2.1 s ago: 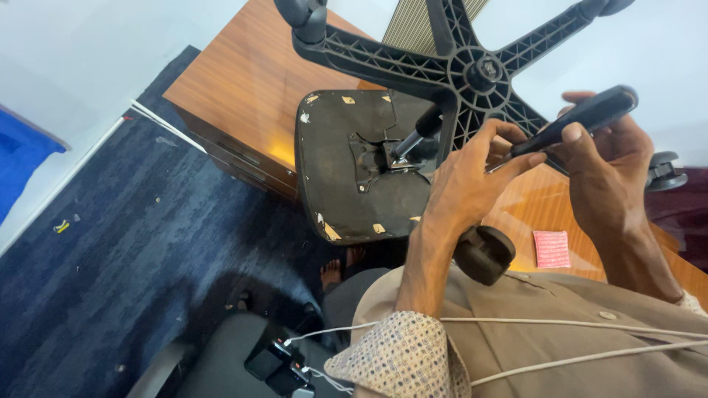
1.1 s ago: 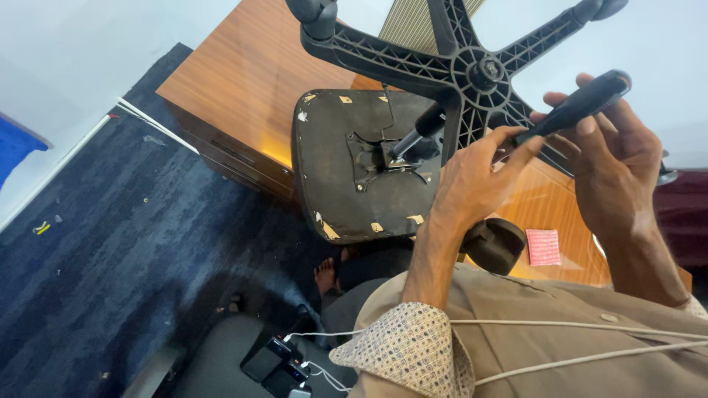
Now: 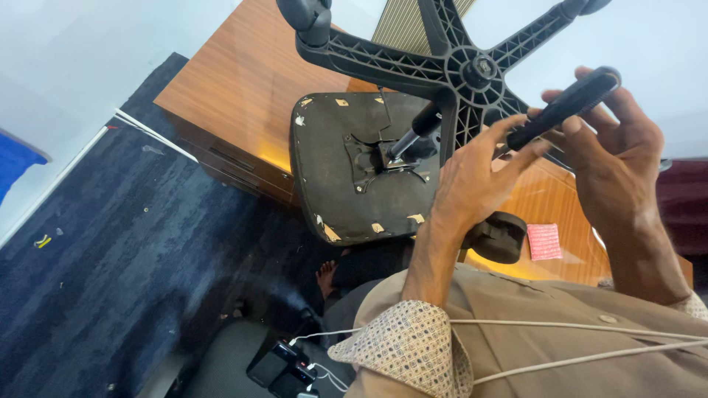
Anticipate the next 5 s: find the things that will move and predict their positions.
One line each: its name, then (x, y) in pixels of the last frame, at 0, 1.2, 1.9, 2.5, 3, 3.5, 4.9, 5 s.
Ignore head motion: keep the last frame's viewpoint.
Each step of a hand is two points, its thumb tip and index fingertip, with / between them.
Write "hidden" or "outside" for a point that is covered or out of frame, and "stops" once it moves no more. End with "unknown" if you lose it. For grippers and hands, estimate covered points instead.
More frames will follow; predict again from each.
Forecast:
black-handled screwdriver: (549, 119) (547, 128) (541, 121) (533, 126) (537, 124) (540, 110) (551, 115) (546, 113)
left hand: (543, 148)/(521, 120) (531, 149)/(515, 134) (512, 147)/(502, 138) (519, 154)/(501, 135) (529, 159)/(505, 131) (517, 141)/(501, 117) (527, 141)/(516, 128) (532, 145)/(513, 121)
right hand: (571, 125)/(581, 84) (538, 126)/(545, 99) (545, 136)/(552, 93) (533, 139)/(544, 95) (547, 129)/(552, 90) (538, 125)/(552, 79) (574, 124)/(567, 88) (563, 123)/(565, 85)

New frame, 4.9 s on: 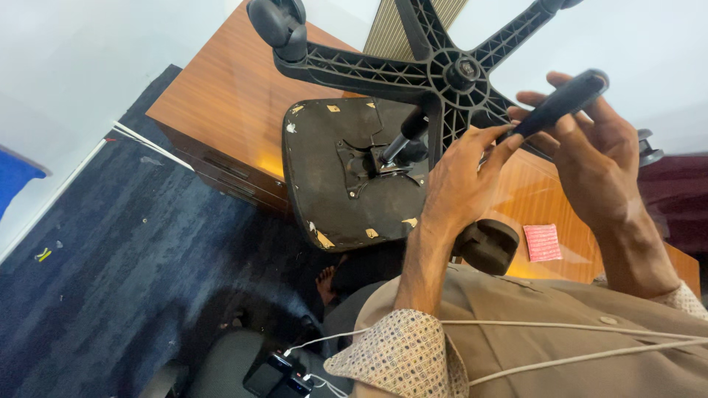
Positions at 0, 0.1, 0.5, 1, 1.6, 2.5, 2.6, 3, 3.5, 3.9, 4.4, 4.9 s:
black-handled screwdriver: (542, 116) (538, 115) (538, 110) (572, 96) (539, 109) (533, 127) (539, 128) (536, 129) (541, 127) (539, 124) stops
left hand: (520, 143)/(509, 130) (525, 146)/(506, 123) (517, 140)/(510, 125) (556, 128)/(545, 102) (517, 134)/(507, 123) (523, 154)/(502, 134) (524, 152)/(505, 137) (530, 158)/(505, 130) (533, 156)/(503, 123) (524, 151)/(503, 124) (526, 150)/(504, 124) (533, 151)/(501, 115)
right hand: (565, 124)/(557, 89) (554, 123)/(555, 86) (560, 125)/(547, 95) (581, 98)/(593, 57) (544, 104)/(538, 85) (538, 118)/(544, 90) (540, 116)/(540, 100) (545, 121)/(550, 107) (557, 123)/(553, 96) (559, 128)/(554, 94) (557, 123)/(556, 89) (547, 126)/(557, 87)

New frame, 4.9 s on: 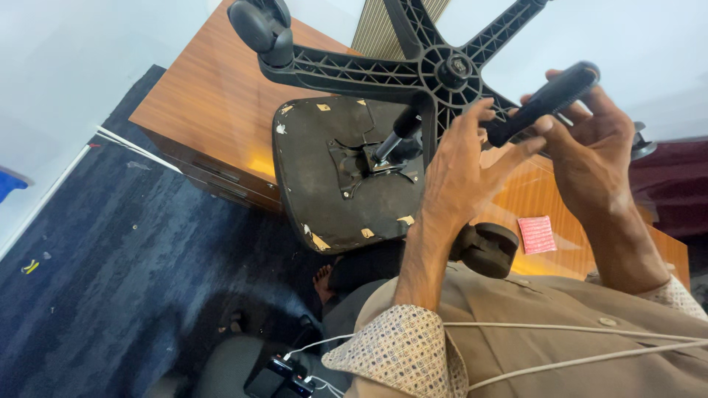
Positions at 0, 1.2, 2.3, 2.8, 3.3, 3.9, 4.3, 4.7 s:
black-handled screwdriver: (531, 112) (532, 110) (537, 108) (525, 119) (523, 122) (531, 118) (534, 129) (531, 114)
left hand: (526, 144)/(493, 108) (520, 139)/(502, 123) (522, 144)/(503, 120) (519, 148)/(493, 117) (517, 148)/(490, 117) (515, 145)/(494, 119) (523, 152)/(492, 120) (518, 142)/(495, 115)
right hand: (539, 118)/(547, 78) (552, 109)/(549, 73) (553, 119)/(557, 82) (533, 115)/(542, 78) (526, 120)/(537, 92) (524, 119)/(533, 96) (525, 123)/(535, 102) (529, 122)/(549, 67)

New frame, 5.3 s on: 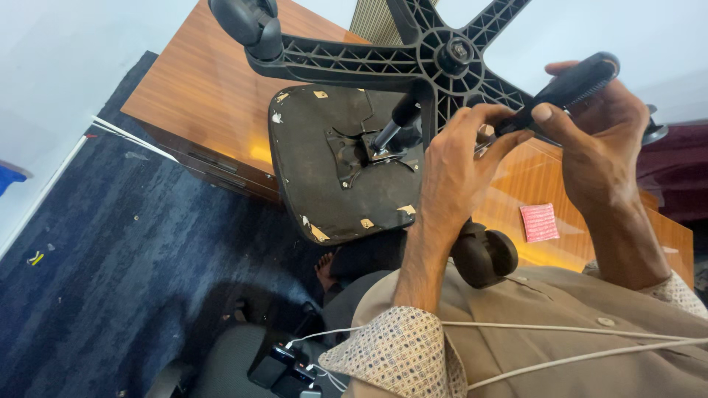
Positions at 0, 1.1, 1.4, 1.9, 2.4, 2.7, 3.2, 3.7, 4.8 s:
black-handled screwdriver: (541, 105) (551, 103) (555, 113) (556, 114) (550, 111) (552, 100) (548, 99) (549, 98) (541, 102)
left hand: (528, 134)/(508, 107) (532, 132)/(516, 119) (543, 144)/(514, 112) (542, 142)/(512, 121) (544, 139)/(518, 120) (527, 130)/(513, 113) (521, 131)/(509, 118) (525, 128)/(509, 113) (520, 130)/(507, 115)
right hand: (535, 103)/(553, 71) (579, 96)/(581, 49) (558, 108)/(573, 74) (552, 112)/(565, 86) (547, 113)/(560, 77) (569, 113)/(568, 71) (572, 116)/(561, 77) (556, 112)/(553, 84) (563, 111)/(555, 73)

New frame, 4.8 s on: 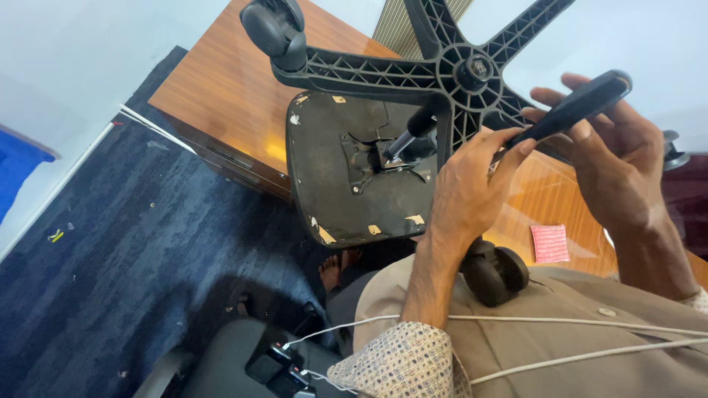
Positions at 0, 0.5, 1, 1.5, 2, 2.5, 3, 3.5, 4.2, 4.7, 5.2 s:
black-handled screwdriver: (556, 121) (559, 122) (561, 119) (559, 122) (551, 111) (562, 125) (581, 111) (541, 122) (531, 112) (537, 115) (540, 117)
left hand: (533, 147)/(521, 131) (527, 144)/(521, 135) (530, 144)/(519, 129) (529, 144)/(520, 134) (517, 138)/(514, 130) (482, 191)/(429, 129) (469, 200)/(424, 141) (466, 212)/(419, 150) (504, 148)/(492, 123) (528, 142)/(508, 121) (524, 145)/(507, 128)
right hand: (578, 131)/(573, 93) (581, 135)/(578, 95) (593, 125)/(586, 84) (588, 132)/(577, 95) (577, 124)/(572, 81) (550, 130)/(558, 97) (578, 104)/(595, 67) (536, 122)/(542, 83) (543, 127)/(551, 73) (542, 132)/(539, 91) (535, 127)/(540, 99)

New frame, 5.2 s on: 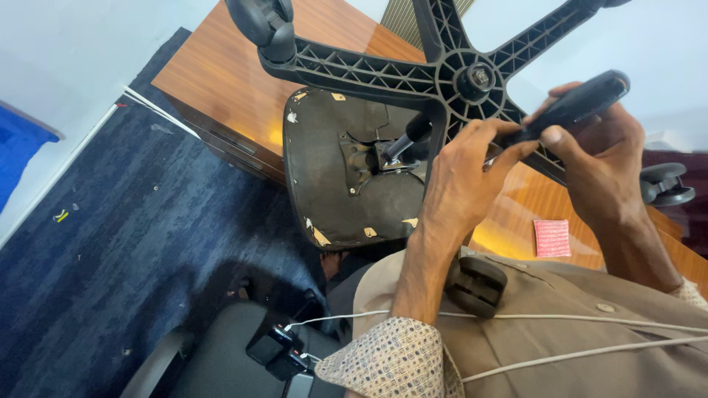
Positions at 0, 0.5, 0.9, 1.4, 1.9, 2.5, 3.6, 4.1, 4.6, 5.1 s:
right hand: (545, 128)/(552, 98) (561, 124)/(561, 83) (545, 123)/(555, 98) (541, 120)/(551, 89) (559, 114)/(560, 89) (572, 121)/(561, 88) (565, 124)/(563, 82) (564, 126)/(562, 89) (559, 124)/(560, 82) (576, 124)/(576, 78)

